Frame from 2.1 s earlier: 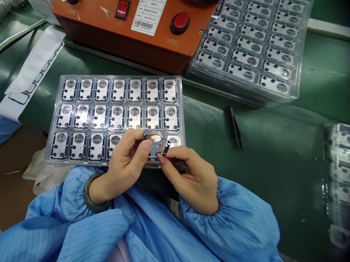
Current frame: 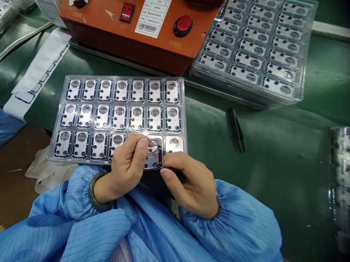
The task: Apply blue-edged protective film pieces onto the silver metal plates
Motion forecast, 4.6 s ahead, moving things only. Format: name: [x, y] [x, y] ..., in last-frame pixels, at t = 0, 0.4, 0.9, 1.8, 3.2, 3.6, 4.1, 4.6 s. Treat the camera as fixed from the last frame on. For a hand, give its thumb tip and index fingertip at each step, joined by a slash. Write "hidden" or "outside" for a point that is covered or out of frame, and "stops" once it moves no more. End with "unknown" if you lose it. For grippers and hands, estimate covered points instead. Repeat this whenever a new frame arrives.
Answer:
silver metal plate with blue-edged film: [151, 155] [152, 156] [154, 157] [153, 156] [156, 166] [152, 169] stops
left hand: [145, 142]/[154, 146] [146, 138]/[152, 147] [149, 140]/[154, 150] [147, 143]/[157, 146] [157, 151]/[160, 158] [157, 156]/[159, 163] [156, 157]/[160, 162] [147, 157]/[159, 157]
right hand: [160, 168]/[160, 170] [167, 179]/[156, 168] [164, 187]/[158, 166] [158, 165]/[163, 176] [160, 165]/[171, 176] [158, 170]/[168, 180] [157, 169]/[167, 179] [160, 167]/[170, 179]

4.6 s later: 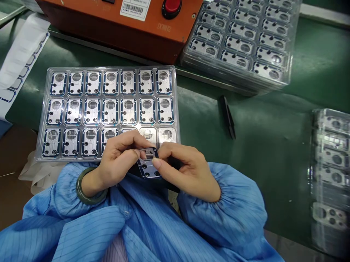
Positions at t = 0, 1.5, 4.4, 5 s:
silver metal plate with blue-edged film: [148, 162] [150, 144] stops
blue-edged protective film piece: hidden hidden outside [155, 132]
left hand: [141, 149]/[152, 149] [145, 133]/[144, 132] outside [145, 137]/[138, 116]
right hand: [154, 159]/[164, 169] [179, 138]/[177, 137] [168, 143]/[166, 139] [176, 145]/[170, 140]

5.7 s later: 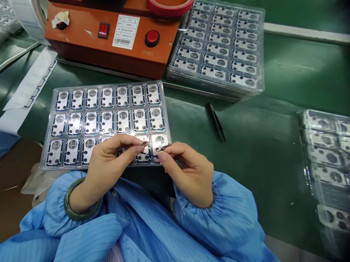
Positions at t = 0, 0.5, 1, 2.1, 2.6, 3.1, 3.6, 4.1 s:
blue-edged protective film piece: [155, 148] [168, 144] [166, 146] stops
left hand: [142, 146]/[142, 144] [157, 153]/[157, 152] [157, 153]/[160, 153] stops
right hand: [159, 153]/[160, 157] [174, 152]/[176, 159] [170, 152]/[172, 159] stops

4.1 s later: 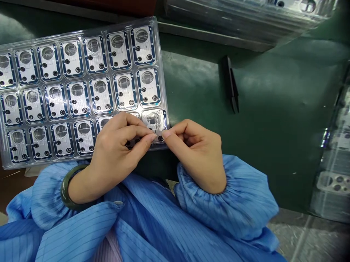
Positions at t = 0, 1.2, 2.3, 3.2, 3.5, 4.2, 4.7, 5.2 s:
silver metal plate: [154, 125] [154, 125] [155, 126] [158, 121] [169, 109] [147, 115] [147, 117] [143, 124]
blue-edged protective film piece: [157, 124] [157, 124] [158, 126] [162, 125] [167, 121] [153, 119] [152, 120] [146, 124]
left hand: [150, 135]/[153, 136] [149, 135]/[152, 134] [144, 139]/[147, 131] [140, 141]/[145, 129] [137, 141]/[133, 98] [138, 134]/[142, 116] [137, 133]/[140, 120] [133, 132]/[136, 132]
right hand: [163, 132]/[166, 141] [162, 133]/[165, 143] [163, 139]/[164, 145] [166, 135]/[171, 136] [171, 130]/[175, 129] [155, 134]/[157, 133] [153, 135]/[155, 136] [149, 140]/[150, 142]

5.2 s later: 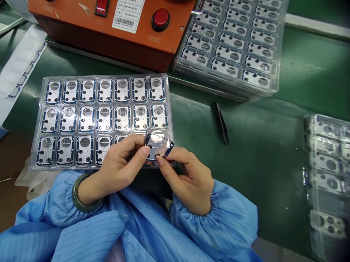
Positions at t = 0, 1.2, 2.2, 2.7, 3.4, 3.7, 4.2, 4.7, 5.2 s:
silver metal plate: [156, 145] [147, 150] [143, 154] [143, 154] [143, 155] [142, 153] [144, 156] [148, 162] [144, 168]
blue-edged protective film piece: [159, 146] [149, 150] [144, 153] [144, 154] [144, 155] [142, 153] [144, 156] [148, 162] [144, 168]
left hand: [148, 150]/[150, 151] [141, 144]/[152, 145] [135, 143]/[145, 140] [139, 138]/[145, 144] [138, 138]/[144, 145] [135, 137]/[143, 143] [137, 142]/[144, 145] [144, 149]/[149, 154] [147, 152]/[142, 160]
right hand: [159, 158]/[161, 160] [152, 163]/[152, 168] [148, 168]/[150, 170] [152, 171]/[151, 167] [162, 168]/[159, 149] [159, 163]/[154, 160] [151, 164]/[152, 175] [154, 160]/[158, 173] [150, 165]/[154, 178]

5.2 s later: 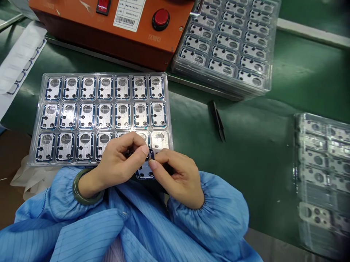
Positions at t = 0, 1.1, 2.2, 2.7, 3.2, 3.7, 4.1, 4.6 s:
silver metal plate with blue-edged film: hidden hidden hidden [142, 146] [142, 146] [142, 146] [142, 146] [153, 149]
silver metal plate: [145, 163] [152, 158] [147, 144] [166, 142] [161, 144] [161, 144] [162, 144] [179, 147]
blue-edged protective film piece: [145, 163] [152, 158] [147, 144] [166, 142] [161, 144] [161, 144] [162, 144] [179, 147]
left hand: [148, 147]/[143, 155] [144, 142]/[145, 147] [134, 135]/[137, 136] [140, 138]/[143, 129] [139, 150]/[149, 143] [51, 121]/[32, 110] [39, 122]/[46, 117] [35, 123]/[40, 117]
right hand: [151, 160]/[155, 173] [159, 156]/[160, 166] [158, 161]/[156, 161] [169, 147]/[171, 138] [173, 141]/[176, 130] [169, 137]/[170, 124] [170, 135]/[171, 121] [178, 128]/[173, 116]

